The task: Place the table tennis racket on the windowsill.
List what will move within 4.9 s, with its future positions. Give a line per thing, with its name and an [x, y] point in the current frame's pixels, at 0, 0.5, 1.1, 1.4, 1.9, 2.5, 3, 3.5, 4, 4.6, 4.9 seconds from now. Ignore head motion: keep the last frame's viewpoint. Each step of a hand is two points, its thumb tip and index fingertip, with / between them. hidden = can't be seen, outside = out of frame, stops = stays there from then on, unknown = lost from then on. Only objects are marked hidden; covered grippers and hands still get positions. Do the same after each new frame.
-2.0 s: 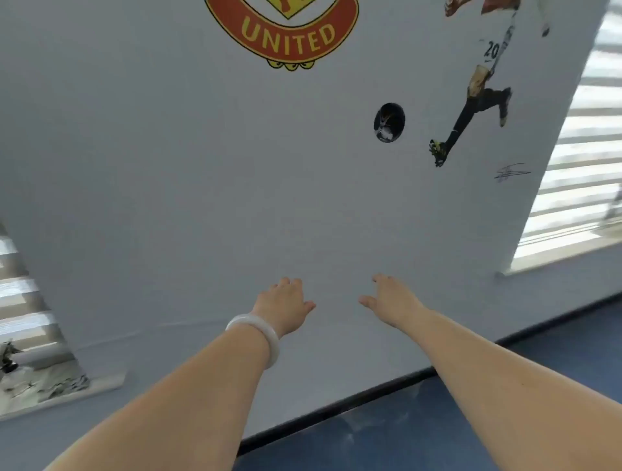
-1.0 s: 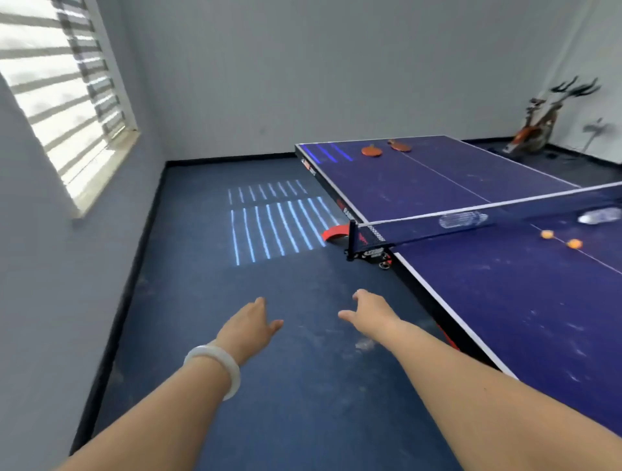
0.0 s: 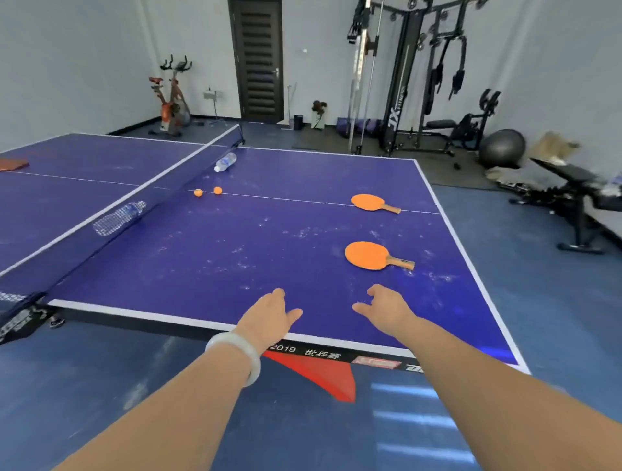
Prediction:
orange table tennis racket: [371, 203] [371, 203] [371, 203] [371, 203] [371, 203] [371, 203] [371, 203] [370, 203] [371, 206] [376, 221] [375, 231]
left hand: [298, 307]/[280, 295] [432, 325]/[411, 318] [516, 301]/[488, 296] [504, 269]/[482, 270] [471, 240]/[456, 245] [443, 220]/[432, 228] [405, 218]/[387, 221] [400, 226]/[382, 235] [399, 228]/[382, 236] [404, 246]/[393, 256] [399, 254]/[393, 264]
right hand: [354, 303]/[371, 291] [485, 334]/[498, 325] [563, 311]/[563, 303] [535, 268]/[532, 262] [492, 231]/[484, 228] [445, 213]/[435, 211] [404, 207]/[400, 204] [387, 212]/[385, 206] [390, 211]/[391, 210] [396, 226]/[400, 224] [397, 236]/[401, 235]

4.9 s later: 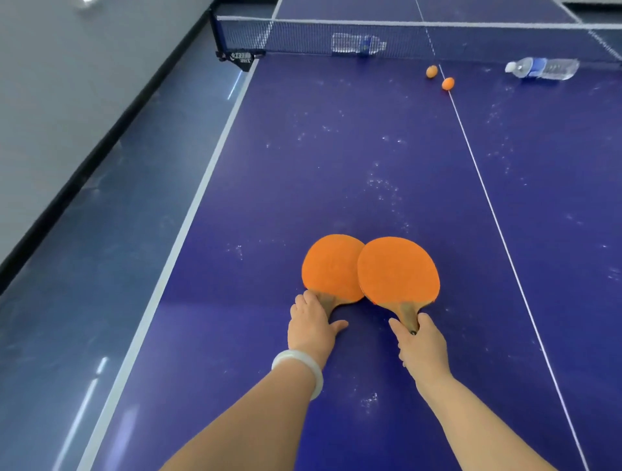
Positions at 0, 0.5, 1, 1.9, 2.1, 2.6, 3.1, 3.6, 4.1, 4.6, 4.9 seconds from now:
orange table tennis racket: [398, 277] [386, 282] [272, 299] outside outside outside outside outside outside outside outside
orange table tennis racket: [333, 271] [322, 268] [211, 321] outside outside outside [31, 37] outside outside outside outside
left hand: [346, 320]/[316, 303] [314, 320]/[310, 312] [225, 381]/[216, 391] outside outside outside [20, 50]/[11, 51] outside/[73, 1] outside outside outside
right hand: [392, 320]/[403, 332] [381, 327]/[390, 340] [284, 343]/[298, 357] outside outside [26, 130]/[23, 127] [69, 41]/[68, 38] outside outside outside outside

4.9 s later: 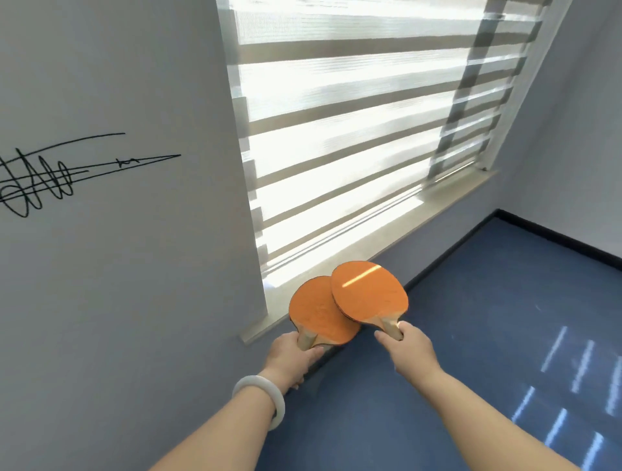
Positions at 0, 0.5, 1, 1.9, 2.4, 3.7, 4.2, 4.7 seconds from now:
orange table tennis racket: [370, 294] [331, 249] [311, 258] [298, 268] [296, 272] [296, 267] hidden hidden
orange table tennis racket: [317, 313] [300, 282] [287, 291] [283, 301] [309, 317] hidden hidden hidden
left hand: [320, 345]/[311, 352] [312, 300]/[308, 303] [308, 301]/[306, 305] [301, 309]/[293, 310] [305, 309]/[298, 307] [340, 257]/[338, 256] [537, 268]/[541, 272] outside
right hand: [379, 334]/[393, 347] [342, 287]/[351, 291] [323, 290]/[324, 288] [316, 301]/[321, 300] [312, 308]/[320, 308] [380, 263]/[381, 264] outside/[619, 320] outside

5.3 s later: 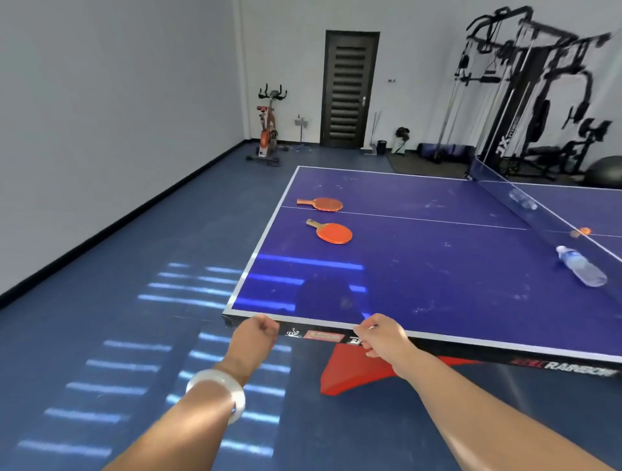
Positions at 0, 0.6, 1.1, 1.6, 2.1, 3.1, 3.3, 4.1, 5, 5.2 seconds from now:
worn dark red table tennis racket: [325, 204] [325, 204] [325, 204] [325, 204] [325, 204] [325, 203] [326, 204] [325, 205] [309, 216] [285, 237]
bright red table tennis racket: [332, 232] [332, 232] [332, 232] [332, 232] [332, 232] [332, 232] [332, 234] [321, 221] [283, 246] [239, 276]
left hand: [271, 327]/[275, 337] [232, 258]/[237, 260] [210, 215]/[210, 218] [243, 192]/[242, 196] [290, 189]/[289, 192] [309, 204]/[311, 200] [308, 205]/[311, 201] [308, 206]/[307, 205] [285, 214]/[285, 214] [258, 233]/[259, 232]
right hand: [356, 328]/[361, 332] [294, 264]/[299, 268] [259, 226]/[261, 228] [278, 210]/[280, 213] [303, 213]/[305, 217] [320, 222]/[315, 233] [318, 225]/[316, 233] [304, 219]/[302, 221] [264, 242]/[258, 239] [221, 266]/[217, 263]

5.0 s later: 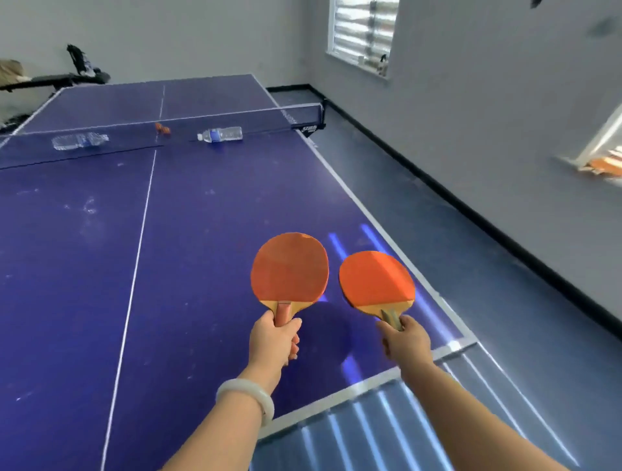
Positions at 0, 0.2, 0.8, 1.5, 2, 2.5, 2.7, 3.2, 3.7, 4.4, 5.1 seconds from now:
worn dark red table tennis racket: [290, 275] [406, 251] [580, 201] outside [609, 135] [611, 135] [611, 138] [612, 147] [604, 147] stops
bright red table tennis racket: [378, 286] [498, 278] outside outside outside outside outside outside outside outside outside
left hand: [295, 323]/[292, 326] [412, 302]/[407, 305] [568, 233]/[563, 231] outside [595, 153]/[593, 152] [594, 151]/[591, 151] [595, 153]/[592, 153] [599, 164]/[595, 163] [600, 163]/[594, 163] [587, 166]/[585, 165] [584, 165]/[588, 163]
right hand: [381, 327]/[388, 334] [497, 323]/[504, 326] outside outside outside outside outside outside [613, 167]/[621, 175] [600, 170]/[604, 177] [601, 168]/[608, 169]

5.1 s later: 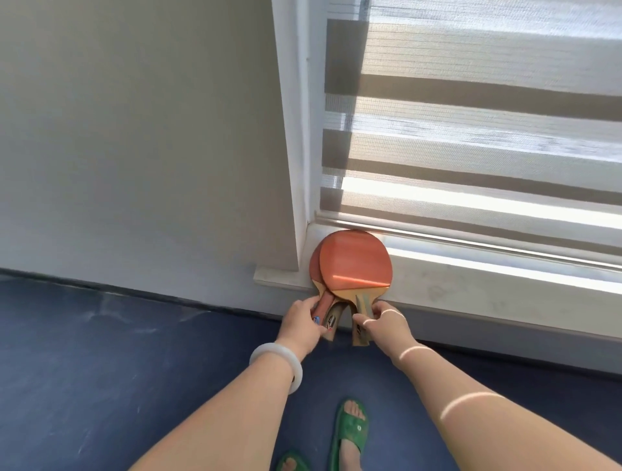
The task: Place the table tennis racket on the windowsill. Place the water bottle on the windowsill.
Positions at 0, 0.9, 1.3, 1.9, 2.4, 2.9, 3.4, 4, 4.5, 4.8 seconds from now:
bright red table tennis racket: [356, 268] [337, 280] [337, 280] hidden hidden hidden hidden hidden hidden hidden
left hand: [326, 328]/[322, 298] [260, 352]/[255, 323] [50, 410]/[31, 389] unknown
right hand: [354, 314]/[365, 311] [316, 310]/[321, 296] [155, 319]/[156, 302] outside unknown

